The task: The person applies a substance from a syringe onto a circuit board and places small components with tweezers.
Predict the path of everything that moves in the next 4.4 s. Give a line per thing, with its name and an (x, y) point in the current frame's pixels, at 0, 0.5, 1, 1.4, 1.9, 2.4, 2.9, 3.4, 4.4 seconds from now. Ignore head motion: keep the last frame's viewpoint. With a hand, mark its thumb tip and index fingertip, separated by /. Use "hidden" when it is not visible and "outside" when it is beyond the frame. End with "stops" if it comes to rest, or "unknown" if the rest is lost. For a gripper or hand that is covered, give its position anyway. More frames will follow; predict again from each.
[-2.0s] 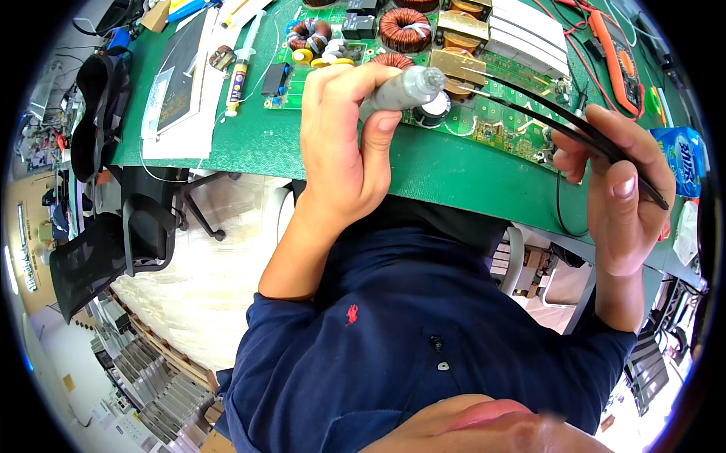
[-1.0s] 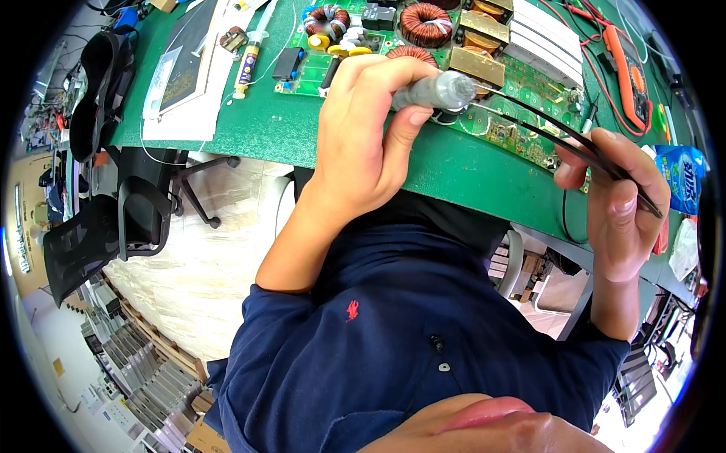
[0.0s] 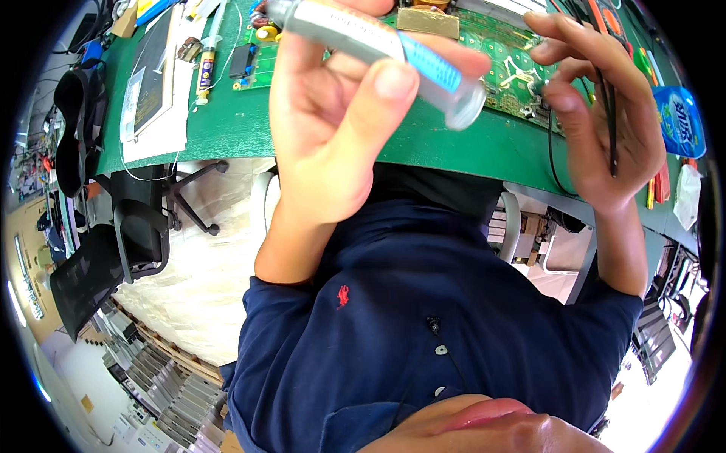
gray paste syringe with label: (374, 45) (450, 48) (443, 61) (418, 55) (459, 72) (429, 59) (393, 105) stops
black tweezers: (605, 91) (589, 97) (586, 94) (582, 58) (577, 72) (581, 62) (601, 77) (538, 85) (534, 78)
left hand: (403, 82)/(407, 14) (459, 51)/(450, 9) (456, 76)/(452, 31) (436, 70)/(420, 16) (499, 104)/(467, 27) (475, 82)/(440, 25) (405, 110)/(399, 95) (407, 123)/(401, 102) (408, 124)/(403, 102)
right hand: (566, 86)/(568, 20) (541, 96)/(537, 55) (547, 112)/(549, 39) (607, 71)/(596, 10) (583, 92)/(577, 55) (589, 81)/(600, 35) (657, 121)/(575, 19) (568, 111)/(534, 58) (577, 75)/(517, 58)

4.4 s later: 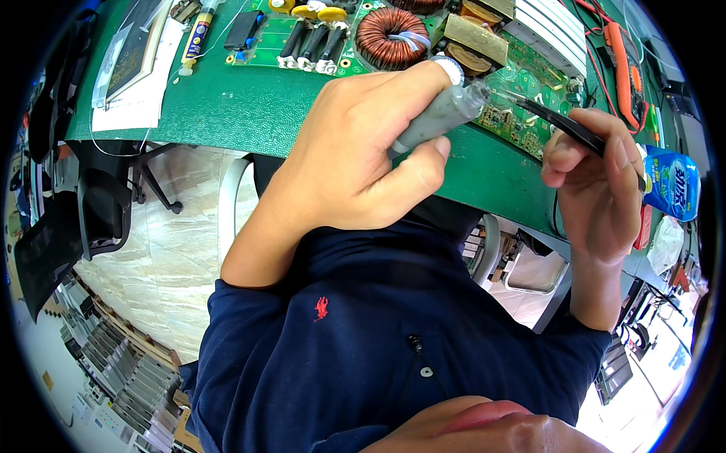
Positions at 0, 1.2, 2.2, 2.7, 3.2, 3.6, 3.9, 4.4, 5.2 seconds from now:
gray paste syringe with label: (427, 125) (421, 122) (419, 150) stops
black tweezers: (576, 130) (656, 122) (572, 178) (576, 175) (570, 170) stops
left hand: (437, 147)/(434, 119) (433, 135)/(438, 107) (448, 162)/(433, 126) (450, 165)/(436, 126) (443, 161)/(440, 122) stops
right hand: (619, 142)/(563, 104) (682, 162)/(645, 98) (607, 189)/(585, 159) (601, 198)/(591, 169) (597, 198)/(599, 168) (589, 192)/(592, 163) unknown

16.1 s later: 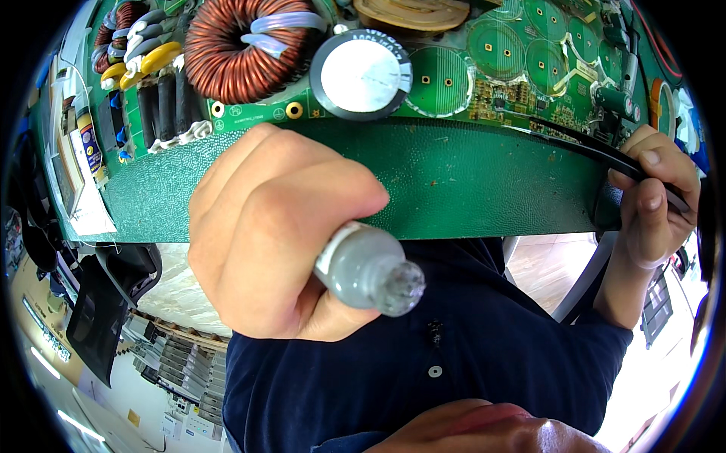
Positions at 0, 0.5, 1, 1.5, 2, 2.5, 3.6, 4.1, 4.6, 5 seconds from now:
gray paste syringe with label: (353, 262) (354, 260) (353, 261) (353, 262) (355, 262) (355, 263) (356, 261) (363, 239) (368, 233) (385, 193)
black tweezers: (608, 155) (608, 155) (610, 153) (612, 151) (610, 147) (610, 146) (611, 143) (607, 159) (608, 160) (621, 173)

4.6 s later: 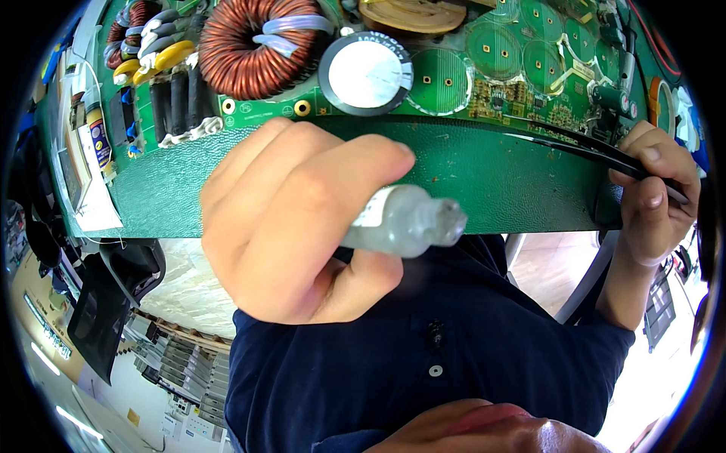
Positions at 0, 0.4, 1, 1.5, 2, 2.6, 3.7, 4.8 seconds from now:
gray paste syringe with label: (377, 221) (393, 186) (394, 186) (396, 186) (396, 186) (397, 187) (404, 192) (405, 190)
black tweezers: (607, 155) (619, 168) (610, 170) (609, 186) (609, 184) (613, 167) (602, 149) (601, 147)
left hand: (379, 199)/(390, 143) (369, 188)/(396, 125) (373, 187)/(401, 129) (371, 186)/(397, 132) (371, 184)/(396, 134) (369, 187)/(395, 129) (367, 192)/(398, 131) (364, 203)/(398, 131)
right hand: (643, 200)/(641, 148) (654, 219)/(655, 158) (644, 209)/(643, 155) (643, 221)/(640, 167) (643, 224)/(638, 169) (650, 201)/(646, 158) (639, 176)/(634, 143) (634, 179)/(634, 146)

